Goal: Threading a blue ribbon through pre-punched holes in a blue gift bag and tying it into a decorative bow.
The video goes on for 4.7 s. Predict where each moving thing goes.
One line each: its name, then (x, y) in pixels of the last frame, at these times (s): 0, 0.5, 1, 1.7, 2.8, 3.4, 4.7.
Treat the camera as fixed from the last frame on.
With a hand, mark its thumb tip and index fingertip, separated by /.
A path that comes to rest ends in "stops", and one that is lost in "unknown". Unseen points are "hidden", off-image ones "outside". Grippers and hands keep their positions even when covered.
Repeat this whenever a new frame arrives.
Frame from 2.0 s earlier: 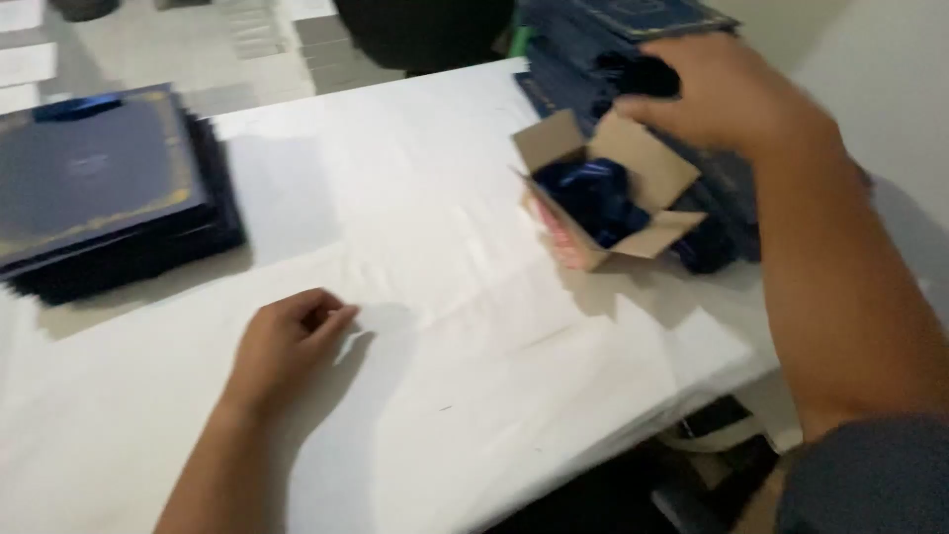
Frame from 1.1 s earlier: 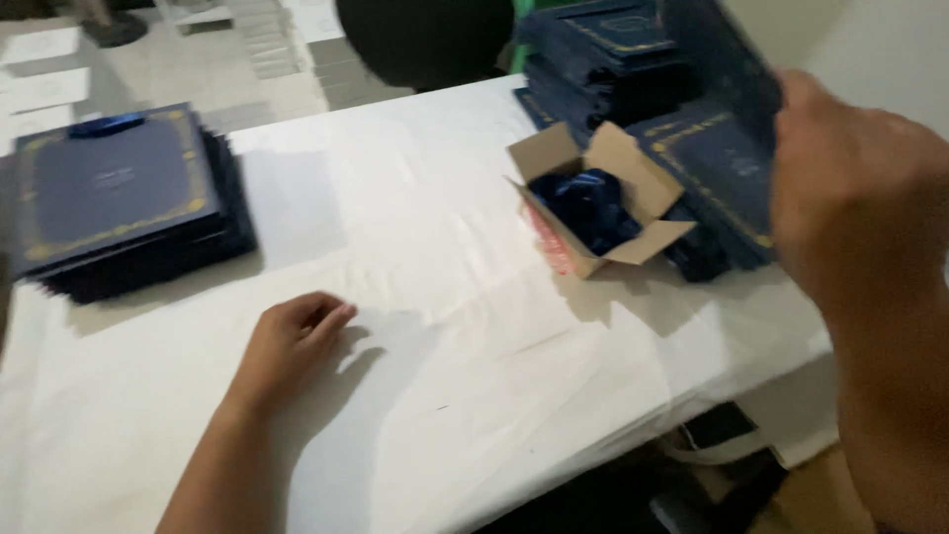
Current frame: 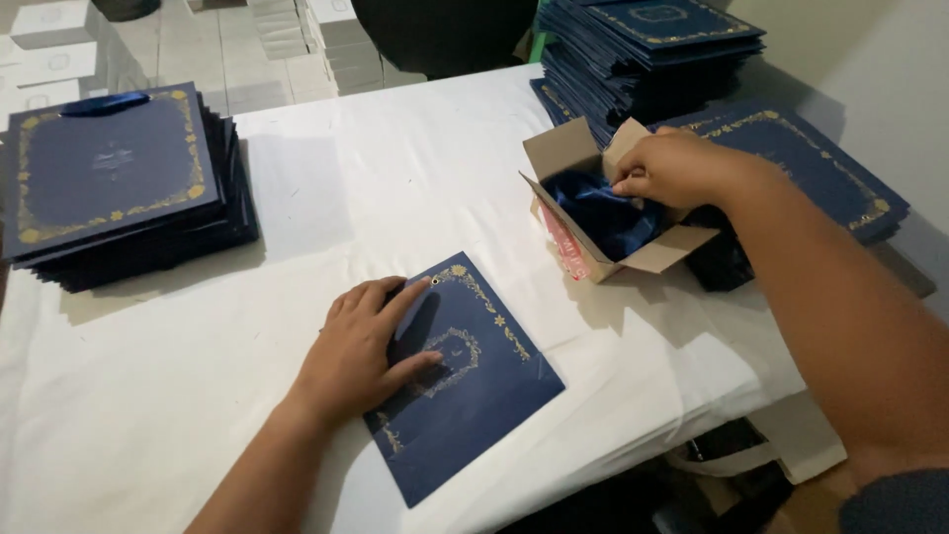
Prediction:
blue satin ribbon: (608, 194) (612, 170) (542, 230) (423, 331) (526, 311) stops
left hand: (443, 354)/(427, 280) (435, 355)/(427, 282) (418, 335)/(410, 268) (373, 309)/(365, 308) (378, 326)/(375, 338) (418, 340)/(419, 341) (399, 321)/(398, 298)
right hand: (616, 185)/(620, 192) (614, 180)/(622, 177) (716, 13)/(703, 28) (463, 342)/(446, 318) (733, 317)/(749, 334) (381, 349)/(361, 307) (422, 314)/(413, 322)

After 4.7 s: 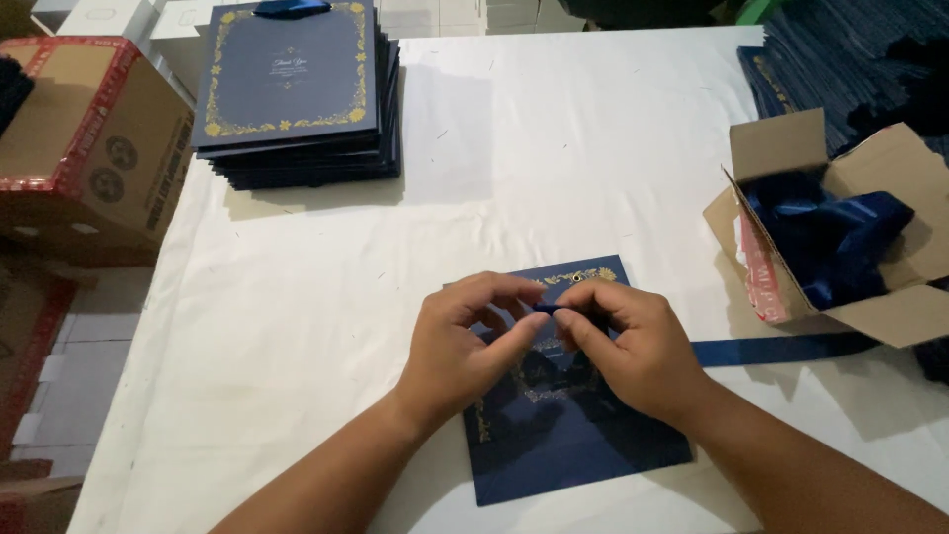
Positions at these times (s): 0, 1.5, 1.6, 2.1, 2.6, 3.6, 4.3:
navy gift bag with gold floral border: (564, 375) (564, 375) (564, 375) (564, 375) (564, 375) (562, 396) (560, 433)
blue satin ribbon: (712, 353) (712, 357) (713, 363) (710, 360) (708, 348) (744, 343) (742, 357)
left hand: (542, 316)/(545, 289) (537, 335)/(548, 331) (532, 327)/(546, 323) (536, 324)/(541, 320) (539, 322)/(545, 330) (546, 303)/(532, 287) (544, 324)/(556, 324)
right hand: (563, 311)/(549, 317) (553, 326)/(542, 325) (555, 324)/(545, 325) (556, 319)/(553, 318) (550, 324)/(545, 323) (588, 284)/(589, 287) (570, 320)/(586, 329)

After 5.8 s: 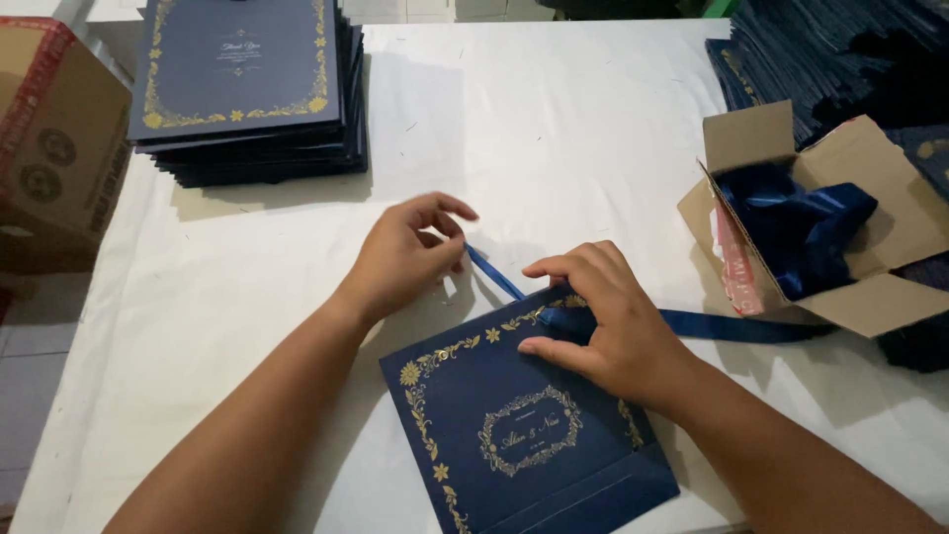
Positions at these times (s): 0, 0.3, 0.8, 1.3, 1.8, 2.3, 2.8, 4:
navy gift bag with gold floral border: (529, 427) (528, 428) (528, 432) (528, 437) (550, 440) (557, 450) stops
blue satin ribbon: (670, 322) (614, 323) (619, 257) (464, 209) (355, 235) (545, 363) (560, 322) (548, 335)
left hand: (460, 248)/(475, 216) (474, 243)/(488, 225) (558, 334)/(558, 265) (423, 182)/(471, 209) (225, 120)/(306, 148) (533, 326)/(572, 268) (517, 288)/(506, 302) (536, 303)/(538, 308)
right hand: (524, 344)/(524, 273) (564, 306)/(568, 275) (552, 313)/(538, 296) (550, 309)/(536, 299) (527, 314)/(531, 263) (552, 325)/(548, 244) (576, 290)/(566, 299) (545, 320)/(552, 301)

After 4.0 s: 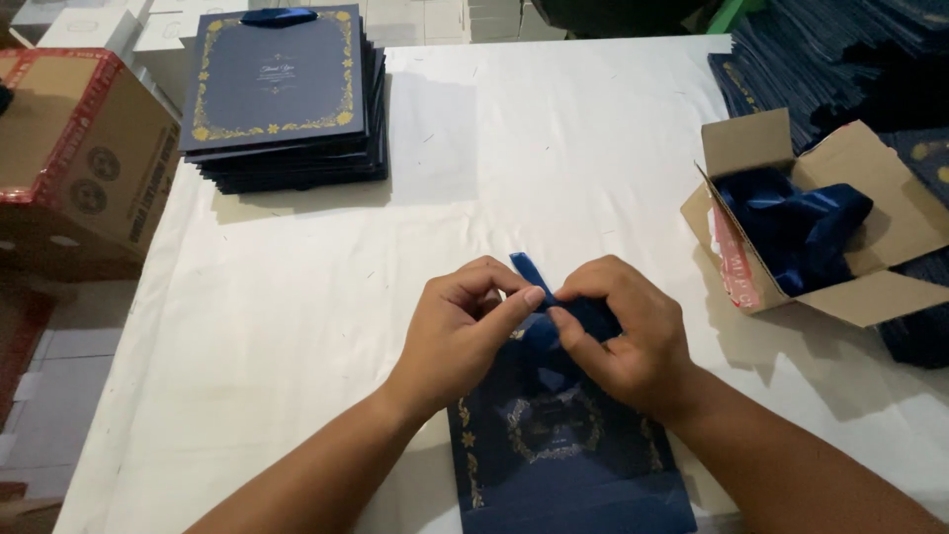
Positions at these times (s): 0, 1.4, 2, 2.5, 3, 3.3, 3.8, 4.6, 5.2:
blue satin ribbon: (552, 320) (551, 318) (548, 318) (543, 317) (543, 323) (541, 323) (546, 323) (553, 319) (520, 313)
left hand: (541, 290)/(542, 296) (536, 307)/(548, 289) (530, 313)/(543, 304) (536, 329)/(550, 319) (533, 309)/(540, 295) (530, 308)/(536, 321) (500, 318)/(482, 316) (493, 353)/(489, 342) (487, 327)/(497, 361)
right hand: (549, 306)/(555, 289) (545, 307)/(545, 302) (559, 309)/(549, 308) (552, 302)/(538, 319) (552, 304)/(544, 307) (546, 315)/(542, 317) (598, 306)/(592, 313) (543, 395)/(544, 388) (525, 362)/(538, 362)

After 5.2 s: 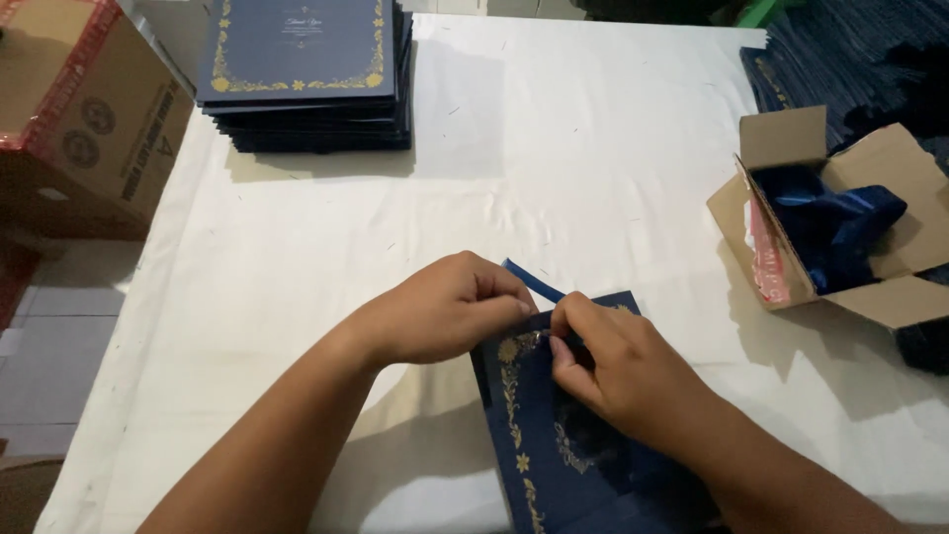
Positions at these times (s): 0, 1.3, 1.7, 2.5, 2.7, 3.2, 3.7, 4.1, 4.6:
blue satin ribbon: (552, 297) (557, 321) (560, 319) (555, 309) (543, 300) (541, 303) (538, 297) (556, 324) (542, 366)
left hand: (523, 308)/(530, 344) (510, 355)/(532, 361) (509, 350)/(536, 354) (521, 347)/(542, 348) (519, 343)/(543, 345) (526, 345)/(542, 347) (524, 346)/(545, 344) (516, 345)/(547, 326) (461, 249)/(458, 215)
right hand: (554, 346)/(567, 347) (541, 384)/(556, 386) (540, 380)/(561, 387) (537, 369)/(556, 372) (539, 363)/(548, 355) (543, 366)/(552, 364) (543, 366)/(560, 359) (542, 375)/(557, 360) (525, 448)/(532, 341)

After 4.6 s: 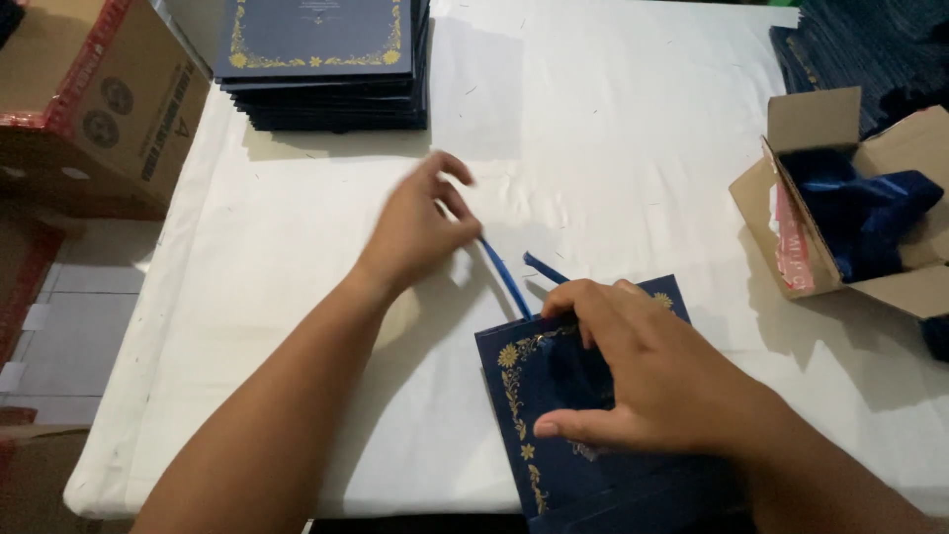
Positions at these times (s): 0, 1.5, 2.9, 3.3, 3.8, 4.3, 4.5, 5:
navy gift bag with gold floral border: (605, 418) (562, 396) (559, 397) (551, 401) (561, 394) (560, 397) (559, 392) (568, 389)
blue satin ribbon: (556, 349) (550, 319) (546, 306) (547, 315) (543, 295) (541, 297) (542, 290) (549, 284)
left hand: (476, 230)/(474, 196) (522, 227)/(504, 201) (522, 243)/(478, 268) (518, 251)/(494, 266) (501, 243)/(479, 256) (531, 197)/(519, 189) (524, 178)/(521, 157) (540, 174)/(555, 162)
right hand: (538, 428)/(547, 323) (592, 207)/(605, 192) (566, 267)/(589, 276) (571, 249)/(583, 260) (587, 208)/(588, 210) (565, 206)/(565, 207) (570, 200)/(563, 181) (563, 172)/(562, 175)

